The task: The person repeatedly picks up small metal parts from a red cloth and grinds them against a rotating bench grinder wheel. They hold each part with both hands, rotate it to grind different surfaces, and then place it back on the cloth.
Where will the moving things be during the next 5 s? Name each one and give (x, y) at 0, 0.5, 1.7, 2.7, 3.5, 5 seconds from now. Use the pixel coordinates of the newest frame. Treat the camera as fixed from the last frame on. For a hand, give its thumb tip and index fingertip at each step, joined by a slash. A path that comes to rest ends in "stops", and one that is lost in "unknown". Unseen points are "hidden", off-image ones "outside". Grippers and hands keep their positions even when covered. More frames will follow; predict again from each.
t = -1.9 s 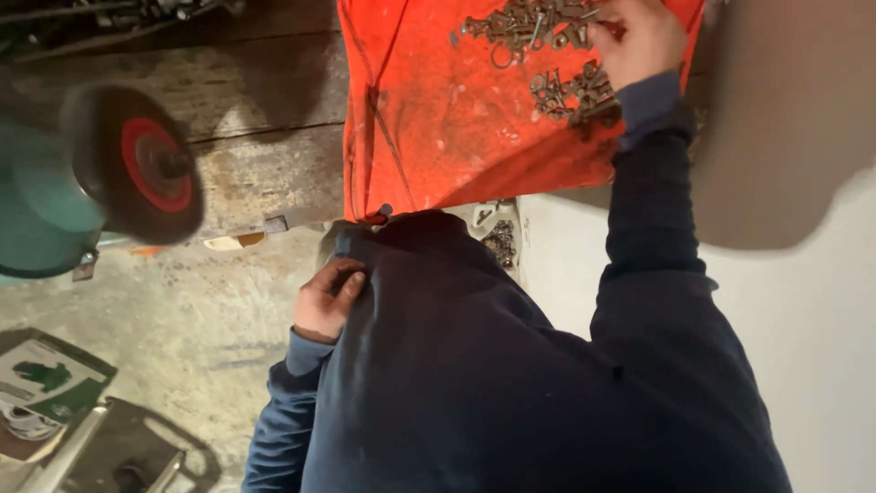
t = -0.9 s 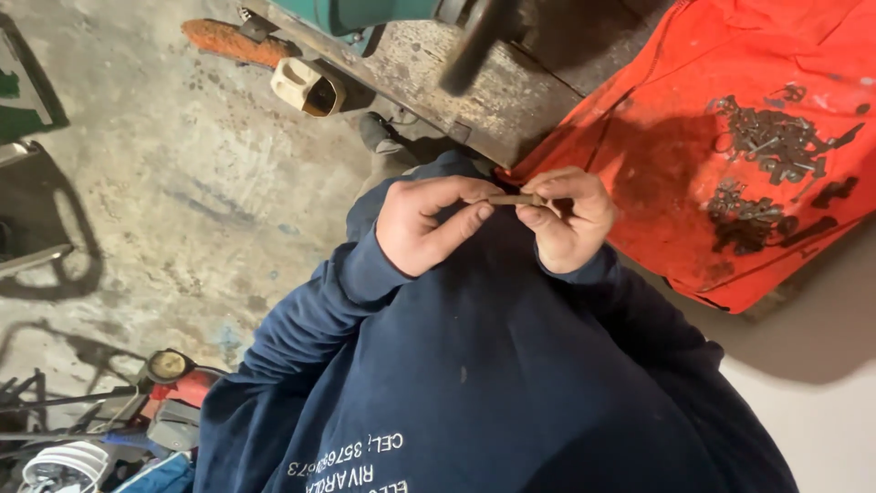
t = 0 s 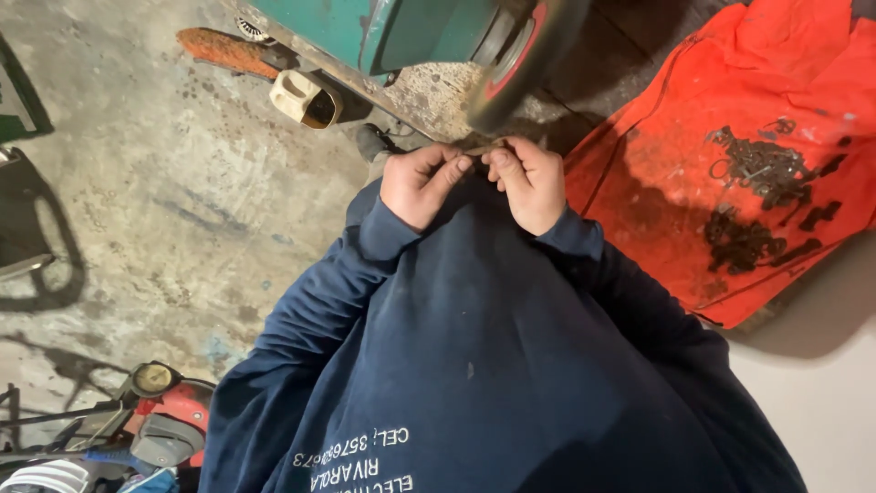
small rusty metal bolt: (480, 149) (470, 140) (463, 138) (470, 138) (464, 137) (463, 143)
left hand: (466, 163)/(463, 162) (457, 151)/(460, 151) (449, 150)/(458, 146) (450, 149)/(457, 151) (446, 149)/(453, 152) (448, 159)/(452, 158)
right hand: (496, 151)/(487, 158) (487, 141)/(480, 154) (481, 141)/(473, 147) (481, 141)/(476, 139) (474, 136)/(476, 132) (472, 142)/(472, 150)

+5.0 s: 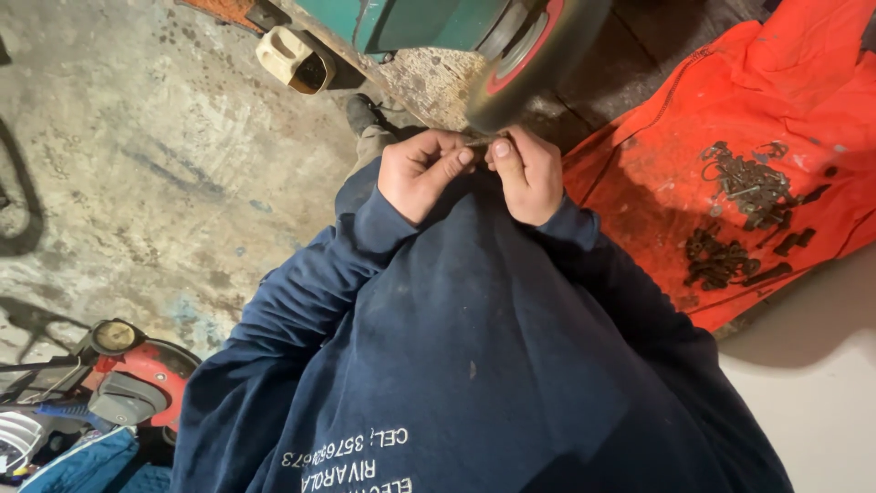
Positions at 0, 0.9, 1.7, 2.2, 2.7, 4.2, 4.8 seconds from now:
right hand: (495, 141)/(491, 148) (499, 131)/(496, 146) (492, 135)/(488, 143) (498, 136)/(490, 124) (489, 135)/(484, 131) (483, 133)/(481, 127) (489, 130)/(491, 127)

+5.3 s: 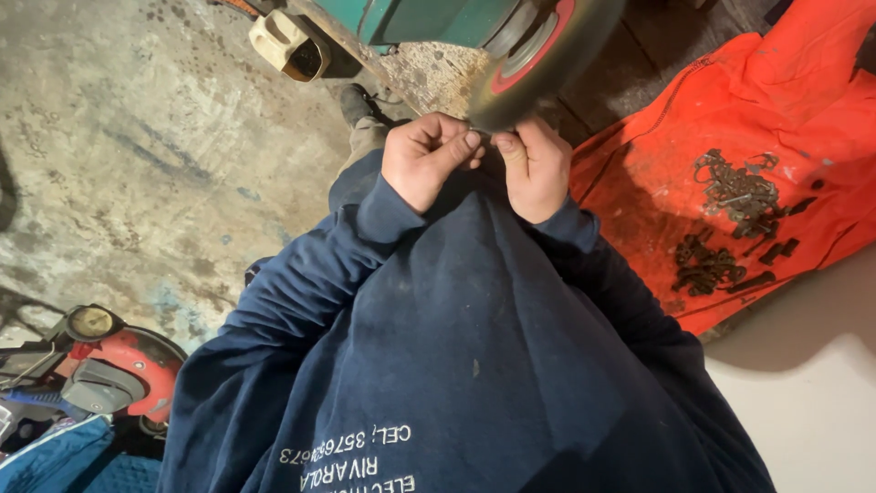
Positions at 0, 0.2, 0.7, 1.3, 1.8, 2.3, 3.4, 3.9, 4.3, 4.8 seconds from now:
right hand: (499, 128)/(501, 124) (495, 127)/(496, 117) (498, 131)/(505, 108) (505, 133)/(520, 118) (494, 136)/(510, 125) (498, 137)/(507, 120) (503, 131)/(511, 115) (499, 134)/(507, 122) (501, 135)/(510, 119) (485, 156)/(491, 144)

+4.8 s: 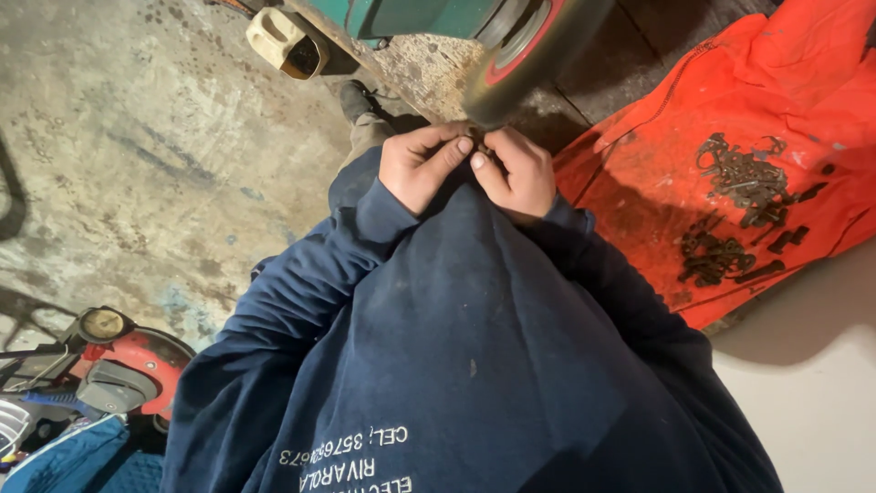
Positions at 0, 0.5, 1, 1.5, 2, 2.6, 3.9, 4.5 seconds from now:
small rusty metal bolt: (479, 142) (468, 129) (466, 129) (477, 149) (481, 145) (491, 139) stops
left hand: (466, 145)/(472, 133) (462, 134)/(461, 129) (461, 137)/(459, 130) (461, 163)/(468, 139) (468, 155)/(464, 142) (480, 144)/(480, 149) stops
right hand: (477, 153)/(483, 141) (457, 146)/(451, 142) (454, 147)/(457, 152) (476, 160)/(485, 149) (496, 145)/(494, 136) (508, 122)/(508, 128) (515, 120)/(503, 139) (506, 141)/(504, 132)

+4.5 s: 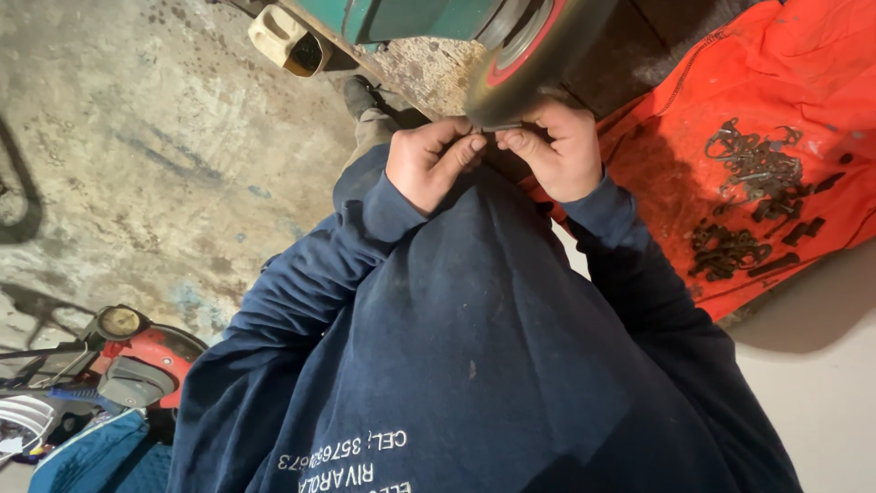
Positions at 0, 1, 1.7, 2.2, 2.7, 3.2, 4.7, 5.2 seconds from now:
right hand: (505, 132)/(503, 123) (502, 112)/(501, 116) (500, 120)/(502, 114) (504, 112)/(503, 106) (511, 110)/(503, 115) (510, 109)/(501, 119) (487, 133)/(486, 128) (488, 131)/(489, 143)

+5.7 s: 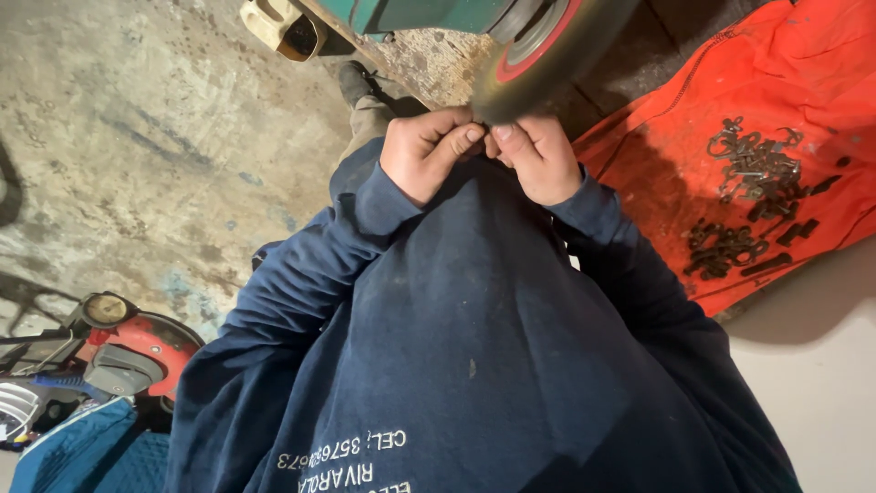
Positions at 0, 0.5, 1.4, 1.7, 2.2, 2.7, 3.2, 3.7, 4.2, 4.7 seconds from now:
right hand: (498, 126)/(495, 153) (503, 118)/(494, 141) (486, 137)/(485, 124) (490, 132)/(483, 138) (497, 133)/(486, 151) (500, 129)/(490, 155) (505, 131)/(500, 159) (476, 136)/(465, 155) stops

